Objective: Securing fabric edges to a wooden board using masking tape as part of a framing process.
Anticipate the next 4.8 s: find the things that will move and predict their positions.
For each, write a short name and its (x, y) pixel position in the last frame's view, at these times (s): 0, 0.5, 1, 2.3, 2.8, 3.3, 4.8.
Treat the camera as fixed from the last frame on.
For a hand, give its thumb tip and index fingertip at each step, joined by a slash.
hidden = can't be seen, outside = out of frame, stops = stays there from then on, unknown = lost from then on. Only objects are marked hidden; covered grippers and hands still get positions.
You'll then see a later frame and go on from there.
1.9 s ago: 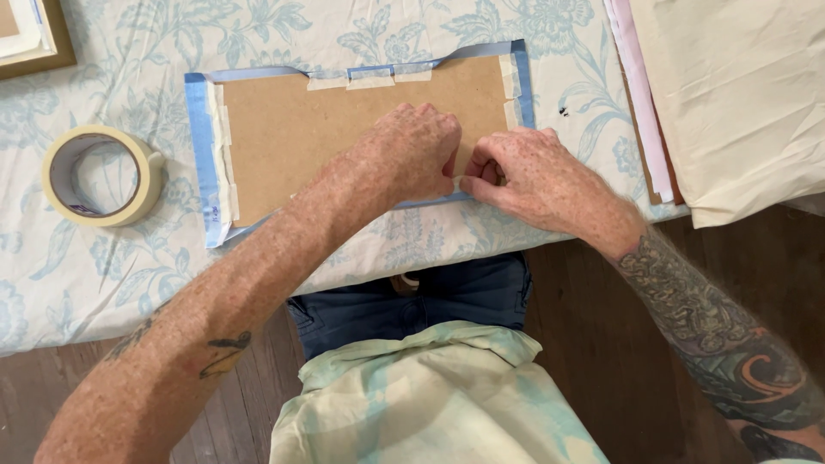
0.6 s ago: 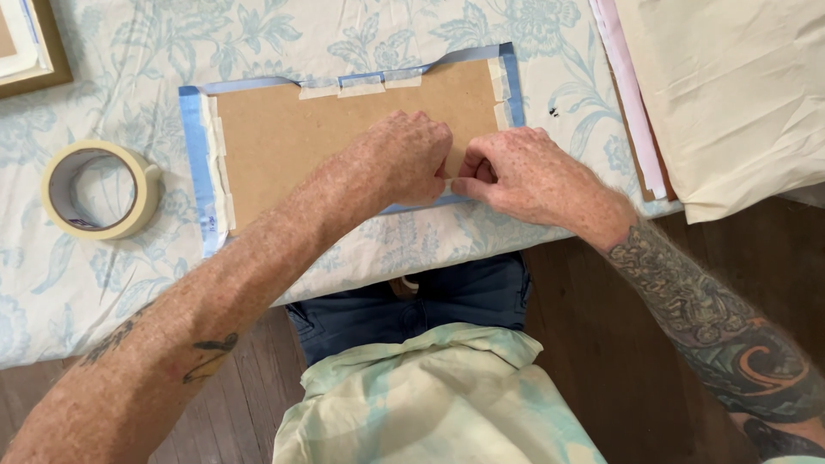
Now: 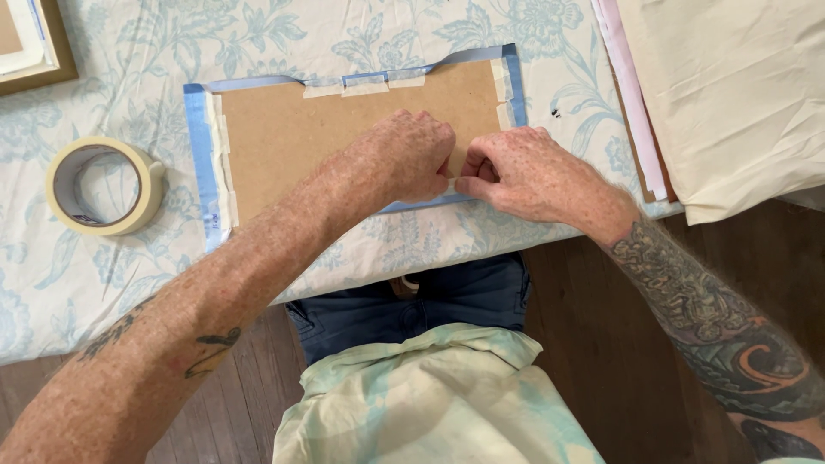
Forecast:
roll of masking tape: (104, 187) (104, 187) (104, 187) (104, 187) (104, 187) (104, 186) (81, 203)
left hand: (434, 177)/(428, 182) (433, 179)/(436, 183) (435, 186)/(432, 160) (401, 248)/(408, 233) (445, 255)/(429, 207) (148, 246)/(93, 196) (134, 191)/(136, 180)
right hand: (457, 183)/(473, 187) (454, 185)/(471, 188) (456, 189)/(473, 184) (442, 192)/(461, 165) (485, 154)/(485, 136) (162, 219)/(120, 148) (172, 319)/(131, 334)

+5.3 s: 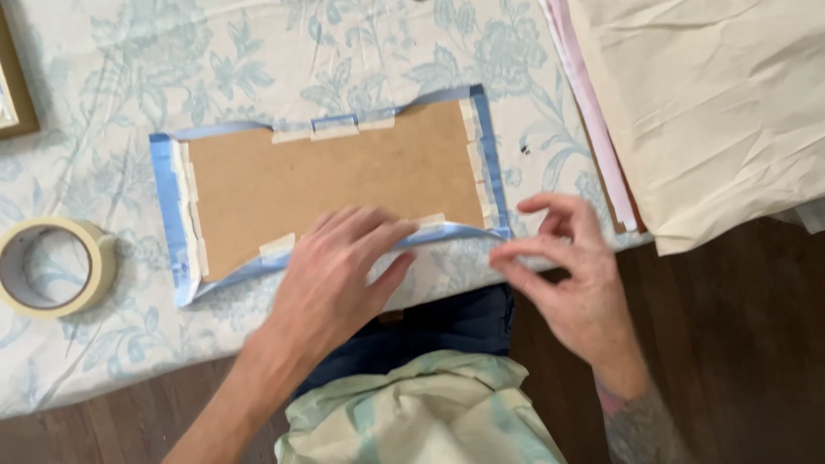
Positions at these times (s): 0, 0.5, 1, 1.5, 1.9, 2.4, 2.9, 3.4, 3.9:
short strip of masking tape: (480, 254) (452, 226) (455, 225) (453, 221) (447, 219) (456, 218) stops
left hand: (411, 254)/(415, 231) (446, 224)/(459, 212) (443, 210)/(453, 191) (441, 207)/(452, 194) (442, 226)/(451, 200) (442, 229)/(449, 210) (450, 221)/(443, 219) (454, 217)/(445, 220) (451, 213)/(441, 217)
right hand: (494, 267)/(493, 253) (462, 234)/(467, 202) (460, 226)/(468, 195) (457, 225)/(462, 193) (457, 225)/(465, 199) (492, 208)/(478, 191) (463, 225)/(469, 219) (464, 224)/(466, 221) (465, 222)/(476, 211)

